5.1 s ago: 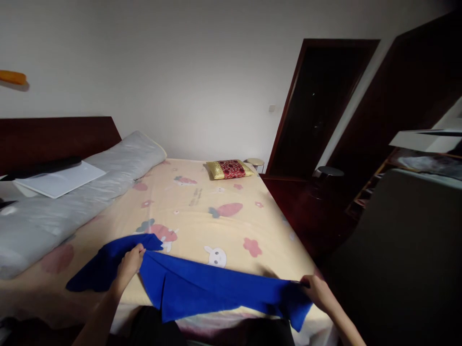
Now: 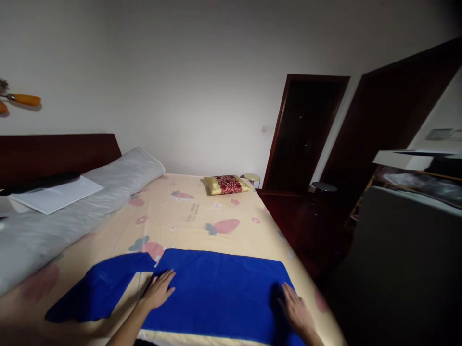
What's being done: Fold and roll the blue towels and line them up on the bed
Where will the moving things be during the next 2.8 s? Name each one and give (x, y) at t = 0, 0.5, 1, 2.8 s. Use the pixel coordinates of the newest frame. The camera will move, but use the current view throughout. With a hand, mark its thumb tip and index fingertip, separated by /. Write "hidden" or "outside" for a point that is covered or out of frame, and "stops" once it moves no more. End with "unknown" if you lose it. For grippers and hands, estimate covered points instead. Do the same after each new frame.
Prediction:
left hand: (171, 287)/(176, 273) (219, 289)/(224, 274) (178, 265)/(176, 255) (167, 266)/(167, 259)
right hand: (279, 298)/(279, 287) (219, 294)/(217, 278) (264, 278)/(269, 268) (266, 285)/(270, 274)

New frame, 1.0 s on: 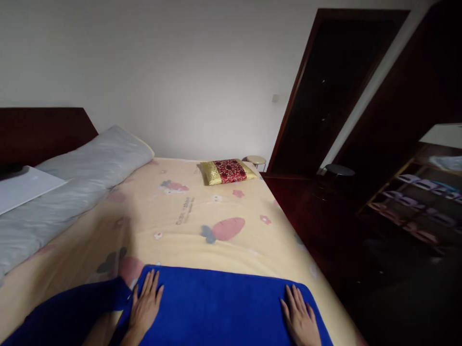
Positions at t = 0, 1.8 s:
left hand: (163, 289)/(161, 273) (146, 297)/(147, 282)
right hand: (277, 302)/(282, 286) (282, 319)/(286, 298)

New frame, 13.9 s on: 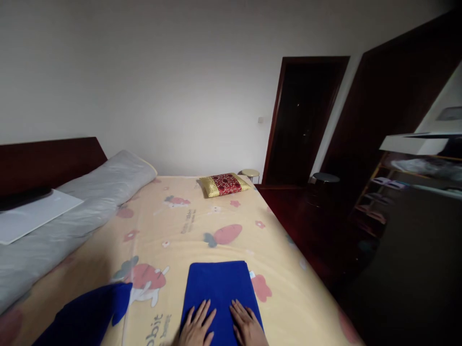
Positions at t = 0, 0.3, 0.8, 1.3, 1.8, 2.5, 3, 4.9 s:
blue towel: (220, 305) (222, 321) (223, 319) (221, 322) (221, 317) (221, 318) (222, 318) (221, 322)
left hand: (207, 334)/(217, 309) outside outside outside outside outside outside outside
right hand: (234, 326)/(227, 307) outside/(249, 345) outside outside outside/(266, 344) outside outside unknown

